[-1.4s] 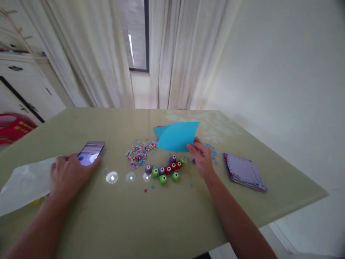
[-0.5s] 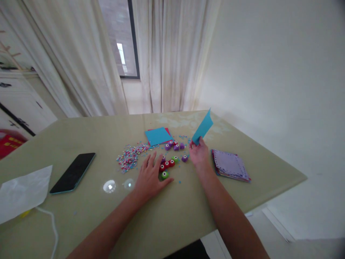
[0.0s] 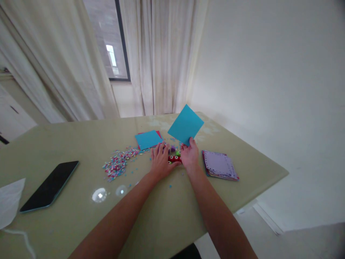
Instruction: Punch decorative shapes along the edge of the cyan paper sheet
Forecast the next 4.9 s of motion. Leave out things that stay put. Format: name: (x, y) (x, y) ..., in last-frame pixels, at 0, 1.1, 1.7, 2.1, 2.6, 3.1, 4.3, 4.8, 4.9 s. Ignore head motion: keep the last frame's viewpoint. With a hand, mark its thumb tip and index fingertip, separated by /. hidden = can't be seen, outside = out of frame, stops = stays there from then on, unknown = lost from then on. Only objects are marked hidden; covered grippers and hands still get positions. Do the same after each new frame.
cyan paper sheet: (186, 125) (124, 158) (122, 152) (119, 153) (135, 159) (118, 152) (124, 156) stops
green craft punch: hidden (158, 168) (150, 156) (147, 158) (150, 157) (145, 162) (143, 168) stops
left hand: (178, 160)/(170, 145) (119, 161)/(121, 170) (123, 162)/(122, 169) (127, 164)/(124, 163) (135, 168)/(127, 182) (127, 162)/(127, 168) (135, 165)/(134, 171) stops
right hand: (190, 136)/(189, 141) (162, 172)/(159, 169) (148, 158)/(151, 158) (146, 164)/(150, 159) (146, 167)/(152, 156) (141, 170)/(142, 162) (140, 176)/(143, 169) stops

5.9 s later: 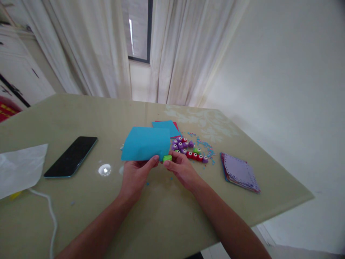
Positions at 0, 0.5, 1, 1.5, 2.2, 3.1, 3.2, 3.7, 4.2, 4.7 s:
cyan paper sheet: (146, 145) (147, 144) (137, 140) (141, 136) (145, 135) (149, 138) stops
green craft punch: (168, 158) (166, 159) (161, 171) stops
green craft punch: hidden hidden (177, 154) (175, 155) (170, 156) stops
left hand: (159, 155)/(157, 158) (160, 155)/(157, 156) (153, 151)/(151, 156) (148, 150)/(146, 158) (154, 152)/(151, 158) (157, 155)/(155, 160) (158, 155)/(156, 160) (161, 158)/(157, 159) stops
right hand: (163, 163)/(163, 159) (160, 163)/(162, 159) (161, 176)/(155, 167) (176, 158)/(173, 153) (164, 162)/(166, 155) (162, 167)/(164, 157) (163, 166)/(165, 157) (165, 157)/(165, 154) (164, 159)/(162, 155) (162, 158)/(162, 158)

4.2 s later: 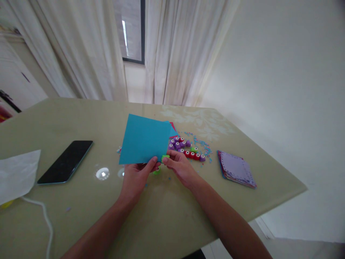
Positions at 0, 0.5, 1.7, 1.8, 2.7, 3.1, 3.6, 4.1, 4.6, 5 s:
cyan paper sheet: (146, 140) (146, 140) (138, 137) (139, 138) (145, 139) (145, 140) (145, 140) (146, 140) (140, 139) (138, 138)
green craft punch: (165, 158) (165, 158) (163, 167) stops
green craft punch: hidden hidden (180, 161) (180, 159) (168, 157) (165, 158) (165, 157) (165, 158) (174, 155) (168, 162)
left hand: (158, 157)/(157, 160) (160, 157)/(157, 160) (149, 151)/(149, 159) (150, 151)/(149, 159) (157, 157)/(156, 163) (157, 156)/(156, 163) (158, 157)/(157, 162) (158, 157)/(157, 162) (153, 153)/(153, 162) (151, 153)/(151, 161)
right hand: (161, 159)/(159, 156) (159, 159)/(160, 158) (180, 164)/(177, 161) (179, 162)/(176, 159) (162, 161)/(165, 159) (163, 159)/(161, 159) (163, 159)/(160, 158) (160, 160)/(162, 160) (173, 160)/(169, 151) (174, 153)/(170, 152)

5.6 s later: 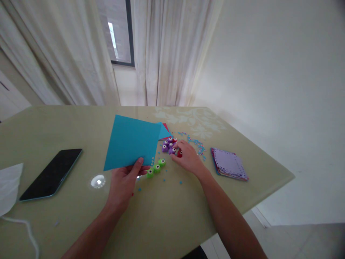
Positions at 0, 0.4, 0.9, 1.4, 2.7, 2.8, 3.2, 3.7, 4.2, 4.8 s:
cyan paper sheet: (133, 143) (132, 142) (135, 144) (138, 145) (133, 143) (130, 143) (128, 143) (123, 141) (127, 142) (136, 145)
purple craft punch: (172, 152) (162, 154) (161, 157) (159, 157) (157, 155) (159, 152) (168, 161) (149, 166) (149, 166) hidden
red craft punch: (180, 153) (180, 153) (180, 153) (180, 153) (180, 153) (180, 153) (180, 153) (180, 153) (168, 152) (163, 154)
right hand: (172, 155)/(172, 151) (157, 162)/(159, 152) (155, 166)/(159, 156) (159, 157)/(158, 154) (156, 158)/(155, 153) (160, 154)/(161, 146) (170, 165)/(163, 159) (158, 162)/(156, 154) (167, 158)/(166, 150) (156, 163)/(159, 152)

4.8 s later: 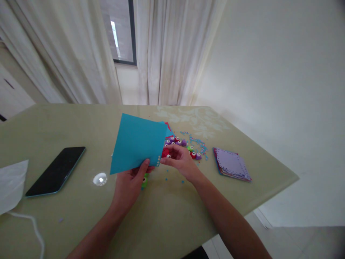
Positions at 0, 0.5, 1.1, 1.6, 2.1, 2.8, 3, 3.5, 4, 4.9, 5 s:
cyan paper sheet: (139, 143) (142, 149) (141, 145) (142, 145) (141, 146) (142, 146) (140, 145) stops
right hand: (159, 162)/(161, 151) (162, 157)/(163, 152) (162, 156)/(162, 151) (164, 151)/(164, 147) (162, 153)/(163, 150) (160, 157)/(162, 152) (160, 156)/(162, 151) (163, 153)/(163, 149) (161, 154)/(162, 149) stops

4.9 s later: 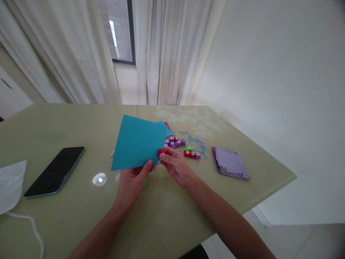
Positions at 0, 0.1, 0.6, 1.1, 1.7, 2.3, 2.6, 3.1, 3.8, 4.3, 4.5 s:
cyan paper sheet: (139, 142) (139, 142) (140, 143) (135, 145) (136, 146) (130, 144) (132, 145) (135, 144) stops
red craft punch: (161, 153) (161, 153) (160, 154) (158, 157) (158, 159) (157, 157) (156, 159) (156, 157) (158, 159) (160, 155) (162, 155)
left hand: (155, 160)/(152, 160) (155, 159)/(152, 160) (153, 160)/(151, 161) (159, 163)/(154, 157) (161, 164)/(156, 154) (145, 155)/(142, 151) (145, 155)/(143, 153) (150, 157)/(148, 157) (153, 159)/(150, 157) (153, 159)/(149, 158) (154, 159)/(149, 155)
right hand: (159, 155)/(161, 150) (160, 155)/(161, 150) (157, 155)/(160, 151) (156, 159)/(158, 153) (155, 161)/(158, 156) (157, 159)/(156, 153) (155, 162)/(155, 153) (154, 161)/(156, 153) (156, 161)/(157, 157) (161, 157)/(159, 152) (163, 152)/(161, 154)

